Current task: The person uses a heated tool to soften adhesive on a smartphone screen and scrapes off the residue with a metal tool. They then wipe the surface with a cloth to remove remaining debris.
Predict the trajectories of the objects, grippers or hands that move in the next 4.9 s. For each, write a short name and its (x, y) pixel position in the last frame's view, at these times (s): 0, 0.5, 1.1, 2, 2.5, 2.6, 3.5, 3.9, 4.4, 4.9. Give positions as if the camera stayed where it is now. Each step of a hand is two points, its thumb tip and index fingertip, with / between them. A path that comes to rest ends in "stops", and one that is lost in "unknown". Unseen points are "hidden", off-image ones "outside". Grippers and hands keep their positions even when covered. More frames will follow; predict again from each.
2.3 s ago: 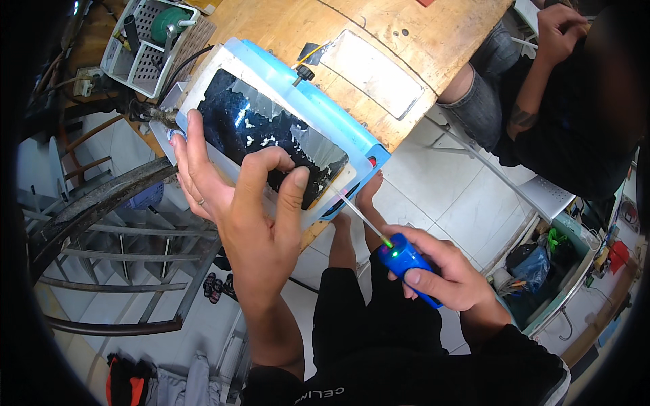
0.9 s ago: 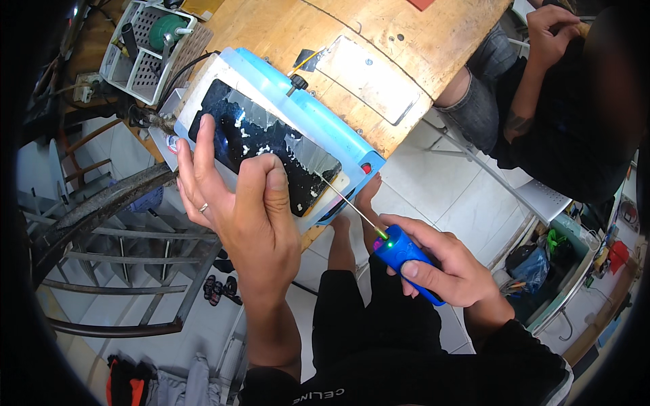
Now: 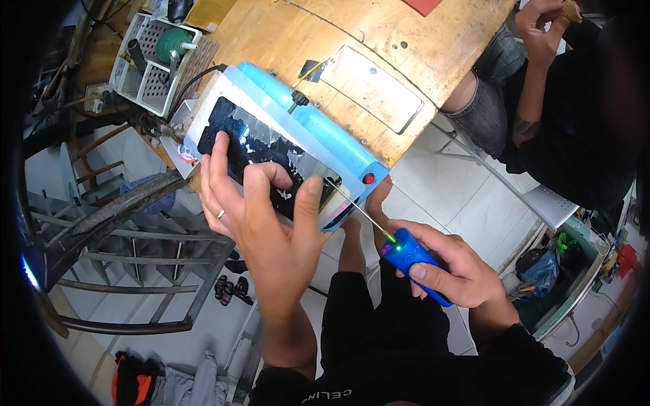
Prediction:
blue rotary glue remover tool with metal rod: (412, 263) (413, 264) (414, 266) (317, 309) (306, 308) (326, 291) (367, 145) (367, 147) (361, 142) (358, 146)
left hand: (316, 177)/(282, 187) (323, 174)/(282, 189) (312, 174)/(279, 193) (245, 240)/(259, 250) (211, 187)/(216, 185) (213, 181)/(212, 171) (286, 171)/(283, 169) (298, 177)/(296, 172) (296, 188)/(288, 181) (258, 164)/(250, 163)
right hand: (410, 270)/(392, 225) (408, 274)/(390, 230) (410, 275)/(390, 229) (303, 312)/(296, 285) (294, 324)/(301, 290) (308, 311)/(320, 274) (329, 167)/(382, 143) (323, 171)/(382, 145) (318, 171)/(379, 136) (319, 172)/(381, 130)

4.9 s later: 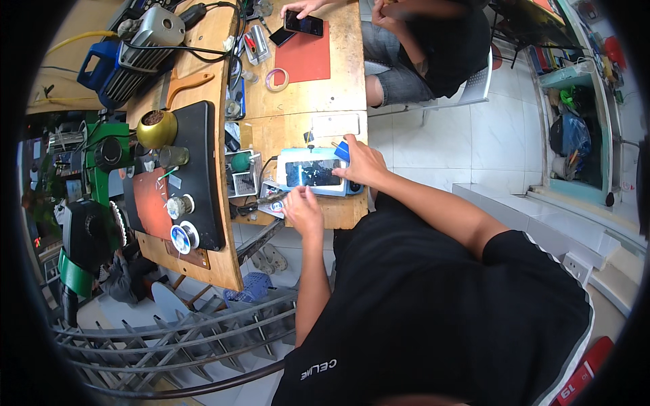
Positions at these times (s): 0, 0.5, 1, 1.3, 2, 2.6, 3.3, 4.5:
blue rotary glue remover tool with metal rod: (344, 152) (346, 151) (348, 152) (349, 153) (349, 153) (349, 153) (357, 159) (360, 155)
black smartphone screen: (313, 173) (313, 173) (313, 173) (313, 173) (313, 173) (314, 172) (314, 176) (280, 190)
left hand: (312, 188)/(308, 191) (312, 188)/(307, 188) (311, 179)/(306, 179) (317, 184)/(314, 184) (311, 206)/(308, 208) (327, 189)/(321, 160) (324, 188)/(318, 167) (279, 196)/(272, 195)
right hand: (337, 173)/(348, 139) (340, 173)/(350, 137) (339, 173)/(353, 137) (340, 173)/(354, 137) (337, 175)/(353, 139) (337, 174)/(352, 140) (344, 174)/(360, 150) (347, 173)/(364, 145)

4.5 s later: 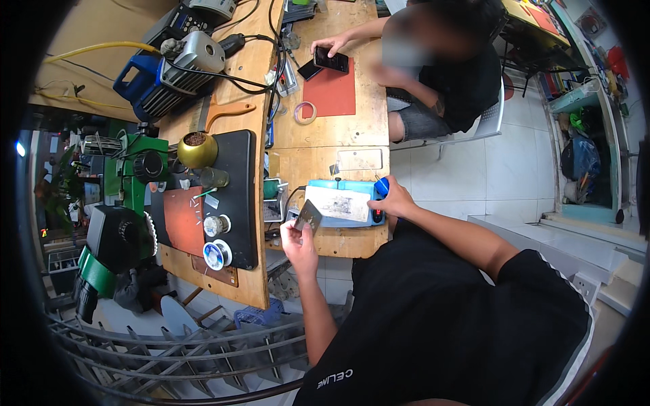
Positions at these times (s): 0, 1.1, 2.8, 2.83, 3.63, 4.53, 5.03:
blue rotary glue remover tool with metal rod: (382, 188) (372, 177) (340, 260) (338, 260) (336, 259) (348, 256) (352, 255)
black smartphone screen: (308, 218) (339, 208) (344, 201) stops
left hand: (305, 224)/(299, 223) (330, 215)/(320, 219) (319, 208)/(324, 195) (318, 208)/(324, 195) (322, 207)/(325, 193) (331, 206)/(331, 191) (333, 204)/(332, 192)
right hand: (370, 205)/(386, 179) (366, 189)/(368, 175) (338, 248)/(336, 238) (337, 248)/(335, 238) (333, 249)/(335, 237) (344, 244)/(347, 235) (347, 245)/(350, 234)

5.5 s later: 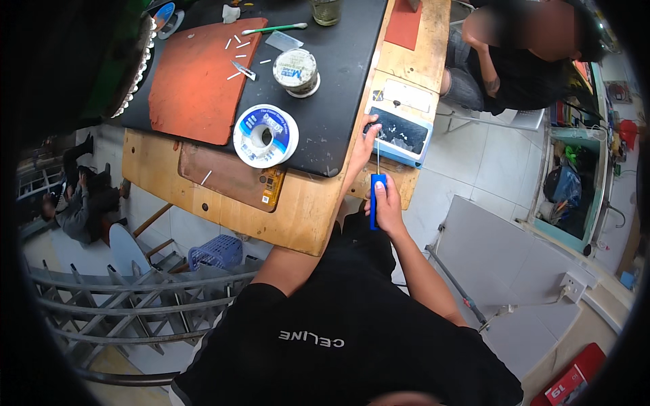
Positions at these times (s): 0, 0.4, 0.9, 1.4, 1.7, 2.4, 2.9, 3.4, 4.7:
left hand: (383, 128)/(379, 118) (384, 130)/(375, 121) (383, 131)/(373, 119) (374, 133)/(371, 121) (365, 126)/(367, 119) (362, 126)/(362, 119) (364, 130)/(361, 119) (360, 131)/(360, 119) (368, 133)/(358, 118)

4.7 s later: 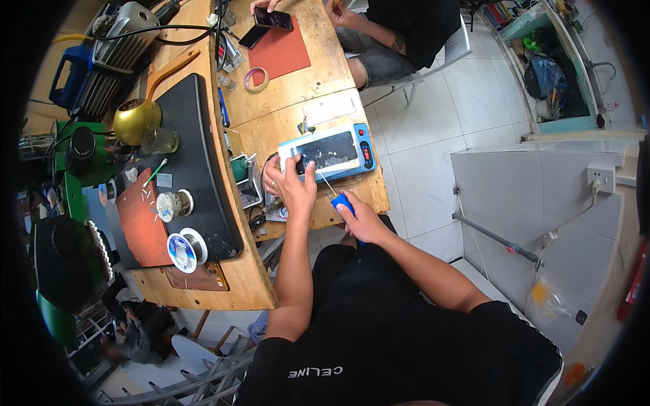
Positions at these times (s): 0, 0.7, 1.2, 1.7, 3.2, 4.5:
blue rotary glue remover tool with metal rod: (346, 213) (355, 209) (359, 209) (366, 205) (348, 216) (360, 216)
left hand: (312, 166)/(297, 159) (318, 165)/(303, 157) (321, 166)/(301, 161) (325, 165)/(303, 161) (323, 160)/(304, 160) (326, 159)/(302, 155)
right hand: (340, 206)/(341, 193) (348, 205)/(351, 190) (352, 207)/(355, 193) (360, 205)/(363, 187) (344, 209)/(348, 195) (354, 209)/(357, 196)

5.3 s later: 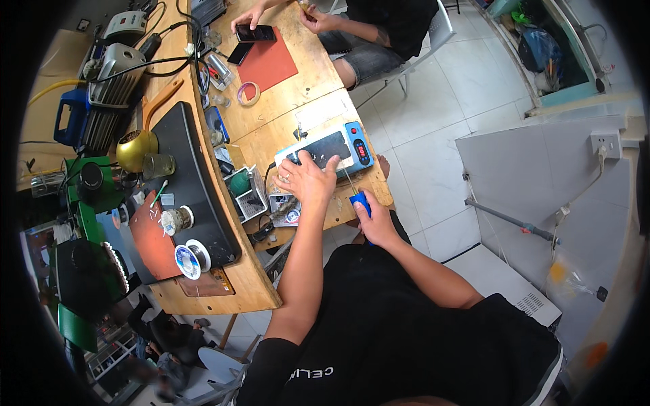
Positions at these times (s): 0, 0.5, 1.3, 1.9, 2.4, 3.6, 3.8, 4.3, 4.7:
blue rotary glue remover tool with metal rod: (363, 211) (357, 210) (373, 223) (384, 186) (357, 177) (347, 119) stops
left hand: (333, 160)/(305, 160) (333, 158)/(301, 159) (323, 167)/(297, 160) (312, 186)/(315, 194) (301, 213)/(309, 212) (347, 168)/(316, 177) (350, 160)/(318, 169) (348, 168)/(317, 180) (341, 189)/(315, 203)
right hand: (355, 204)/(359, 191) (352, 203)/(356, 188) (361, 218)/(360, 207) (372, 197)/(375, 185) (363, 185)/(355, 170) (350, 145)/(341, 115) stops

